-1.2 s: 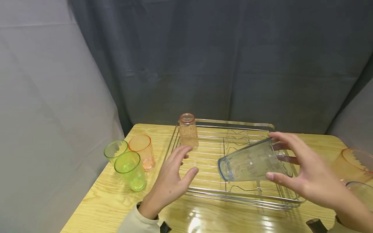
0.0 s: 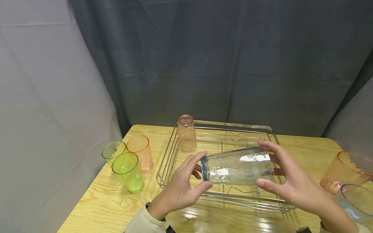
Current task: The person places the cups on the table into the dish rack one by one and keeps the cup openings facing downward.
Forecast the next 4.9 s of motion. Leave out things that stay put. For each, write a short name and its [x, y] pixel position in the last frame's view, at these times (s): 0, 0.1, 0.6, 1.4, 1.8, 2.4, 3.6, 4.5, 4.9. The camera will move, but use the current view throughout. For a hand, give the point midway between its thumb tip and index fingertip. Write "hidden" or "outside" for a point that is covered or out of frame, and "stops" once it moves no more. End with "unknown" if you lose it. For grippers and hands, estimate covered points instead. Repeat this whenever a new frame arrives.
clear blue plastic cup: [239, 166] [238, 167] [235, 170] [223, 172] [203, 158] [191, 151] [197, 148] [208, 135] [209, 134]
left hand: [215, 166] [214, 166] [215, 168] [208, 172] [191, 163] [180, 156] [194, 143] [210, 126] [212, 124]
right hand: [260, 161] [259, 162] [255, 165] [259, 162] [280, 159] [283, 161] [292, 164] stops

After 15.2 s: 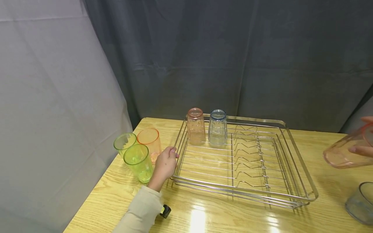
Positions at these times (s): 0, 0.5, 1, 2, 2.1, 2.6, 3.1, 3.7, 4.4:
clear orange plastic cup: hidden hidden [314, 149] [274, 165] [271, 165] [268, 161] [258, 163] [245, 164] [237, 163]
left hand: [181, 148] [181, 148] [181, 148] [181, 148] [181, 148] [186, 138] [224, 160] [232, 162] [221, 156]

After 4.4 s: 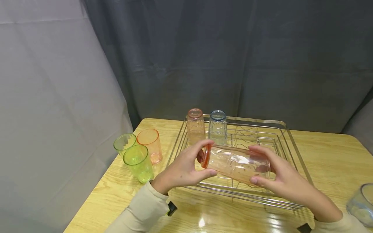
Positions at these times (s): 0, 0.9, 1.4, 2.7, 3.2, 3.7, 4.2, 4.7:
clear orange plastic cup: [236, 164] [208, 149] [197, 144] [197, 138] [195, 139] stops
left hand: [221, 157] [202, 144] [194, 137] [205, 126] [205, 129] [205, 127] [195, 124] [187, 140]
right hand: [252, 161] [294, 153] [298, 158] [298, 160] stops

